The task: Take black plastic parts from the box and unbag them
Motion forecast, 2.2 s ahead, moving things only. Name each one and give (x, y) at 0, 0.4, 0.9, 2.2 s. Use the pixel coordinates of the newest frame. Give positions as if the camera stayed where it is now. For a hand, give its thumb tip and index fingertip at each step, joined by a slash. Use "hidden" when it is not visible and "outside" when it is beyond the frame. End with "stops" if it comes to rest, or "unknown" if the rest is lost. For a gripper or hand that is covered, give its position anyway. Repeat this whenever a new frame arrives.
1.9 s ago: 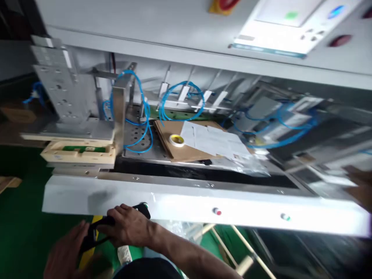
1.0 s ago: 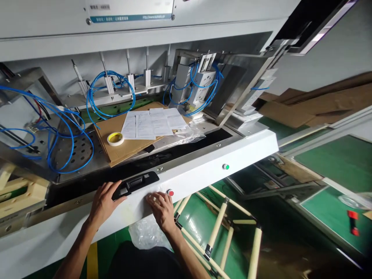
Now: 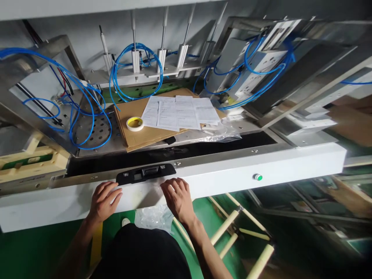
left hand: (119, 191)/(121, 189) (116, 182)/(117, 182) (116, 177)/(109, 173) (137, 188)/(140, 179)
right hand: (163, 186)/(161, 186) (170, 175)/(161, 170) (166, 169)/(158, 160) (148, 184)/(145, 179)

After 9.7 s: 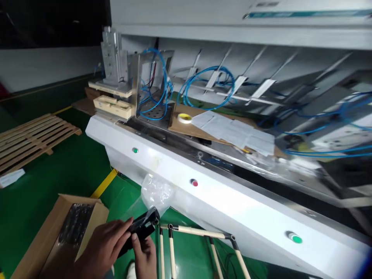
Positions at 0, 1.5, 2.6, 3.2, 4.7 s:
black plastic part: (138, 230) (178, 173) (162, 184) (164, 184) (184, 182)
clear plastic bag: (138, 219) (167, 169) (163, 155) (165, 153) (176, 147)
left hand: (126, 232)/(138, 215) (176, 149)/(179, 154) (176, 133)/(172, 136) (154, 134)/(152, 139) unknown
right hand: (133, 232)/(129, 226) (176, 155)/(172, 161) (172, 168)/(170, 169) (174, 168)/(173, 170) (186, 168)/(178, 161)

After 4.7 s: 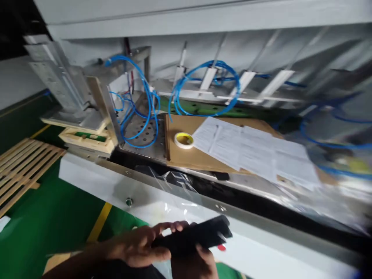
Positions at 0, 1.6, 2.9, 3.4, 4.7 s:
black plastic part: (192, 238) (97, 133) (88, 136) (88, 136) hidden
clear plastic bag: (173, 190) (173, 190) (173, 190) (173, 190) (156, 197)
right hand: (193, 233)/(179, 221) (90, 130)/(95, 124) (206, 242)/(208, 234) outside (164, 206)/(179, 183)

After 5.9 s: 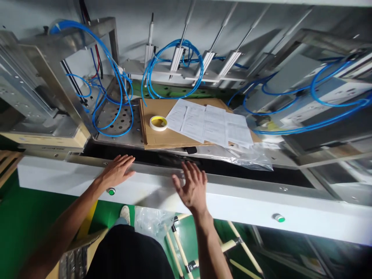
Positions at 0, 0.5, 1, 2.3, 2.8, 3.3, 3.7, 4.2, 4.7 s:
clear plastic bag: (150, 182) (143, 186) (147, 186) hidden hidden hidden hidden hidden hidden
black plastic part: hidden hidden hidden outside (67, 277) (69, 275) outside outside outside
clear plastic bag: hidden hidden hidden outside (67, 277) (69, 275) outside outside outside
left hand: (133, 170)/(134, 158) (129, 180)/(132, 162) (128, 183)/(130, 163) outside unknown
right hand: (171, 176)/(179, 162) (155, 191)/(165, 171) (167, 192)/(174, 173) unknown

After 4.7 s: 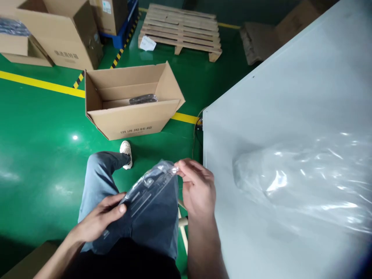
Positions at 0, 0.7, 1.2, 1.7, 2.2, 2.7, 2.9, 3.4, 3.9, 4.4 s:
black plastic part: (137, 198) (126, 181) (111, 162) (106, 158) (104, 158) (111, 168) (122, 175) (127, 194) (130, 209) (134, 202)
clear plastic bag: (145, 191) (128, 173) (109, 157) (103, 153) (101, 153) (119, 172) (124, 173) (136, 195) (147, 206) (149, 201)
left hand: (126, 203)/(130, 196) (109, 173)/(127, 178) (94, 162)/(115, 160) (93, 168)/(102, 159) (99, 174)/(100, 160) (95, 171)/(106, 162) (115, 181)/(120, 169) (119, 183)/(126, 179) (127, 203)/(132, 199) (129, 192)/(136, 187)
right hand: (175, 157)/(174, 164) (146, 184)/(149, 179) (119, 211)/(121, 205) (124, 206)/(120, 203) (131, 202)/(124, 204) (146, 187)/(145, 183) (137, 185)/(142, 171) (152, 178)/(152, 178) (164, 160)/(164, 162) (174, 173)/(173, 177)

